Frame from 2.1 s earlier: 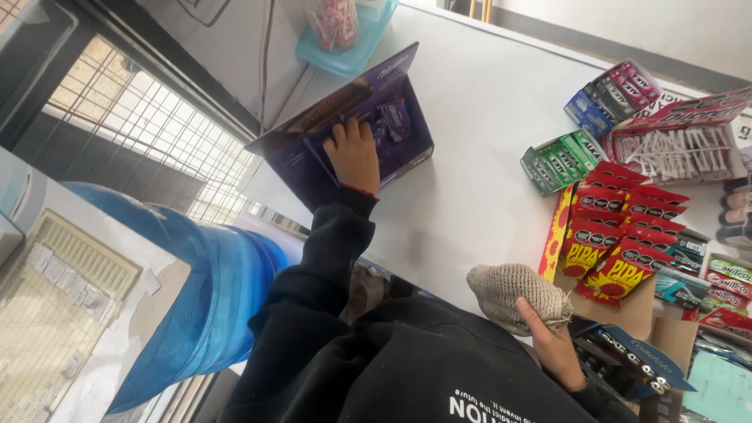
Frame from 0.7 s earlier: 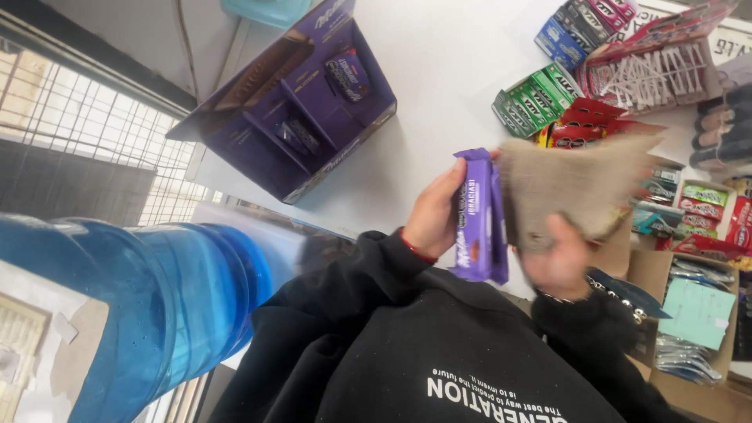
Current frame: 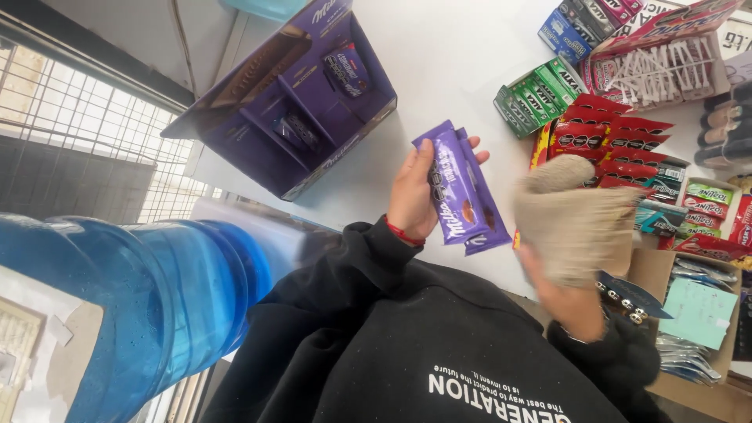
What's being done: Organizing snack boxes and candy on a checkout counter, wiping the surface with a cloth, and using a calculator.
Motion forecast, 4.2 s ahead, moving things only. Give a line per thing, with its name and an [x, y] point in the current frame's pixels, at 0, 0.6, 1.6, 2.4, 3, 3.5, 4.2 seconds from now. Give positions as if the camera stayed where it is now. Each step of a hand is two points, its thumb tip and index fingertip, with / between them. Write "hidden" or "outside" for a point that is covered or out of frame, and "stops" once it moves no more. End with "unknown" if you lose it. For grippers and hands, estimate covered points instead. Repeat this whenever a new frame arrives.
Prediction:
beige knitted cloth: [573, 223] [492, 271] [492, 268] [501, 261] [497, 246] [492, 247] [490, 206]
stack of large Milka chocolate bars: [461, 188] [327, 95] [316, 89] [326, 100] stops
left hand: [424, 140]/[451, 136] [317, 81]/[309, 68] [328, 119]/[335, 100] [311, 124]/[302, 117] [314, 125]/[305, 117] [308, 121]/[304, 124] [489, 194]/[492, 191]
right hand: [534, 265]/[533, 240] [503, 276]/[488, 246] [502, 278]/[488, 243] [512, 254]/[496, 235] [552, 232]/[522, 218] [530, 247]/[510, 231] [487, 201]/[509, 165]

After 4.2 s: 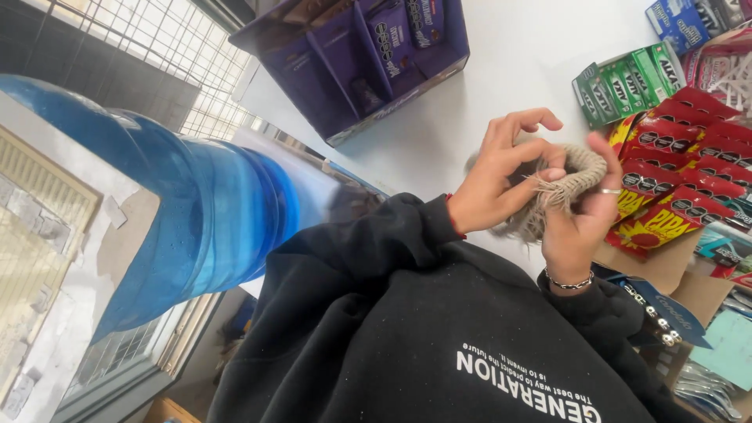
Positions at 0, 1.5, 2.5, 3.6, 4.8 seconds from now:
beige knitted cloth: [552, 186] [523, 186] [483, 212] [487, 222] [536, 128]
small Milka chocolate bar: hidden [501, 144] [355, 49] [355, 61] [355, 61]
left hand: [559, 171]/[562, 168] [490, 104]/[498, 113] [354, 47]/[356, 50] [374, 89]/[374, 91] [507, 140]/[503, 141]
right hand: [551, 179]/[587, 144] [527, 211]/[504, 201] [510, 207]/[502, 178] [507, 217]/[500, 189] [491, 182]/[508, 145]

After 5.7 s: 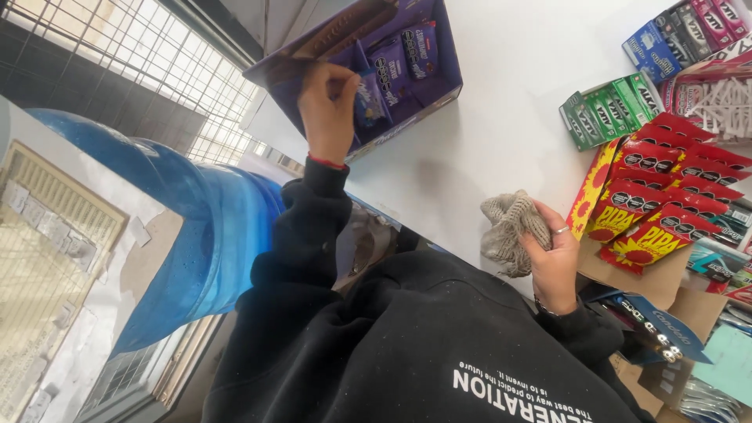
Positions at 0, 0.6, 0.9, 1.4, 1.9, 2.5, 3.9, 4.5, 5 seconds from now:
beige knitted cloth: [512, 231] [510, 238] [507, 237] [506, 244] [509, 254] [635, 403] [500, 126] [371, 42] [494, 163]
purple Milka display box: [358, 73] [362, 66] [357, 64] [274, 30] [258, 13] stops
small Milka chocolate bar: [369, 100] [279, 54] stops
box of red and yellow Pipas packets: [652, 200] [652, 200] [652, 200] [652, 200] [652, 200] [645, 203] [340, 126] [342, 119] [339, 119]
blue Candela lighter box: [652, 329] [652, 329] [652, 329] [652, 329] [652, 329] [652, 329] [459, 111] [348, 40] [352, 34]
left hand: [352, 78]/[351, 82] [384, 147]/[376, 128] [363, 139]/[367, 138] [317, 93]/[315, 95] [404, 96]/[390, 87] [585, 217]/[590, 171] [320, 173]/[298, 153] [322, 162]/[308, 149] [300, 177]/[276, 163]
right hand: [521, 231]/[532, 201] [524, 235]/[533, 206] [519, 234]/[528, 205] [517, 247]/[531, 210] [526, 261]/[542, 225] [687, 387]/outside [485, 85]/[489, 79] outside [478, 116]/[472, 113]

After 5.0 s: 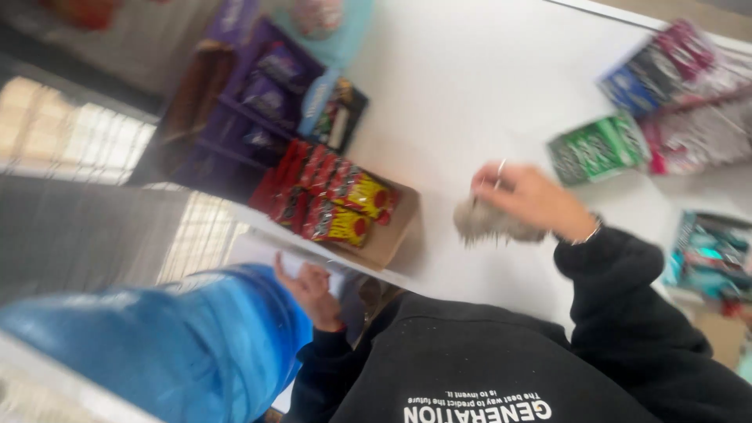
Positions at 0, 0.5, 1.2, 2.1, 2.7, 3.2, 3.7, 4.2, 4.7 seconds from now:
beige knitted cloth: [496, 220] [506, 278] [506, 278] [506, 278] [506, 278] [506, 278] [506, 278] [502, 276] [581, 296]
green Alka candy box: [597, 149] [597, 149] [496, 184] outside outside stops
blue box of black Alka candy: [658, 68] [658, 68] [658, 68] [658, 68] [658, 68] [646, 70] [542, 150] stops
bunch of pink and black Alka packs: [685, 48] [685, 48] [685, 48] [685, 48] [685, 48] [671, 54] [552, 130] [547, 137] [546, 162]
left hand: [305, 265]/[278, 254] [378, 259]/[356, 235] [366, 266]/[351, 245] [347, 240]/[333, 226] [360, 229]/[345, 215] [371, 238]/[358, 220] [481, 196]/[484, 182] [511, 162]/[548, 115] [523, 193]/[553, 126]
right hand: [477, 192]/[469, 185] [583, 206]/[599, 176] [501, 215]/[522, 147] [424, 35]/[430, 15] [526, 73]/[545, 29] [617, 101]/[627, 100] [532, 196]/[540, 177] [517, 294]/[508, 264] [595, 306]/[607, 271]

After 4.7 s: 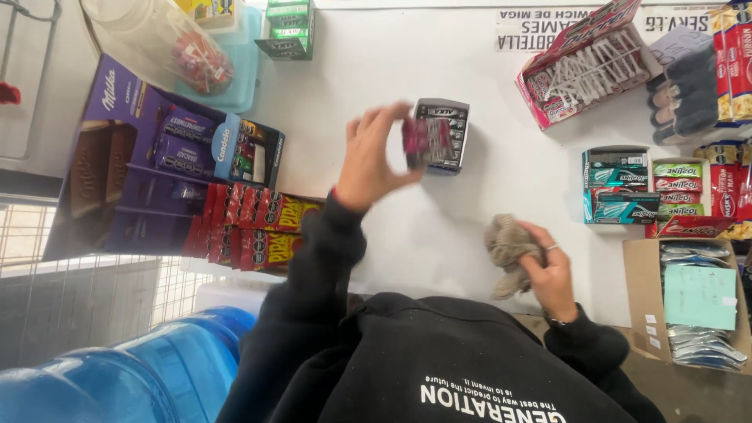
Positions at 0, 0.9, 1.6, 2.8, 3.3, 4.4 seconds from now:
beige knitted cloth: [512, 253] [521, 219] [435, 156] [443, 139] [440, 151] [441, 151]
blue box of black Alka candy: [439, 136] [439, 136] [437, 132] [439, 126] [444, 124] [442, 120]
bunch of pink and black Alka packs: [428, 141] [430, 240] stops
left hand: [418, 173]/[413, 109] [430, 266]/[400, 214] [444, 175]/[410, 137] [434, 162]/[421, 163] stops
right hand: [521, 257]/[520, 222] [534, 222]/[518, 190] [450, 164]/[427, 161] [450, 130]/[437, 128] [461, 149]/[441, 156] [448, 144]/[435, 148]

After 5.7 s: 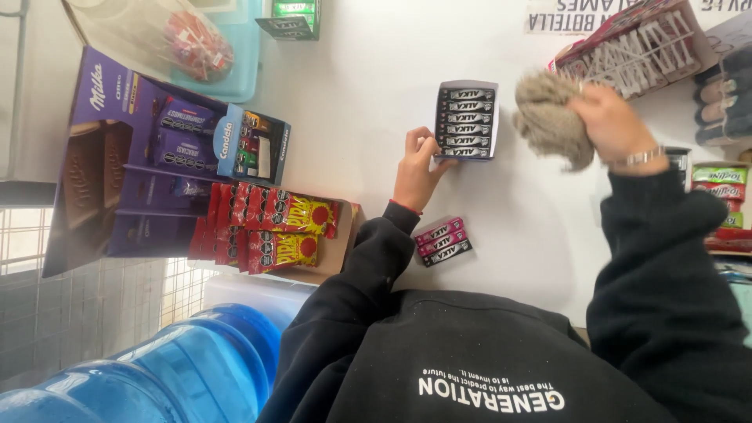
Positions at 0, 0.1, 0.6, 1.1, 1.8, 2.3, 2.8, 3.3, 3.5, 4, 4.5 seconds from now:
beige knitted cloth: [552, 118] [551, 155] [515, 232] [512, 228] [535, 242] [532, 259] [540, 264] [539, 244] [524, 256] stops
green Alka candy box: [291, 18] [291, 18] [291, 18] outside outside [294, 2] stops
blue box of black Alka candy: [466, 121] [461, 112] [367, 8] [342, 0] [340, 5] stops
bunch of pink and black Alka packs: [442, 241] [442, 241] [442, 241] [442, 241] [442, 241] [450, 241] [505, 241] [510, 239] [504, 224] outside outside
left hand: [450, 160]/[434, 158] [445, 149]/[431, 149] [361, 45]/[347, 30] [331, 40]/[311, 17] [451, 216]/[444, 172] [442, 262]/[448, 215] [498, 267]/[499, 203] [515, 243]/[521, 210] [506, 233]/[513, 207] outside [285, 9]/outside
right hand: [560, 105]/[552, 120] [561, 144]/[548, 150] [520, 225]/[508, 211] [518, 227]/[508, 208] [541, 245]/[535, 223] [539, 266]/[535, 234] [553, 266]/[551, 239] [546, 252]/[543, 224] [525, 274]/[513, 241] [542, 267]/[528, 241] [539, 266]/[529, 240]

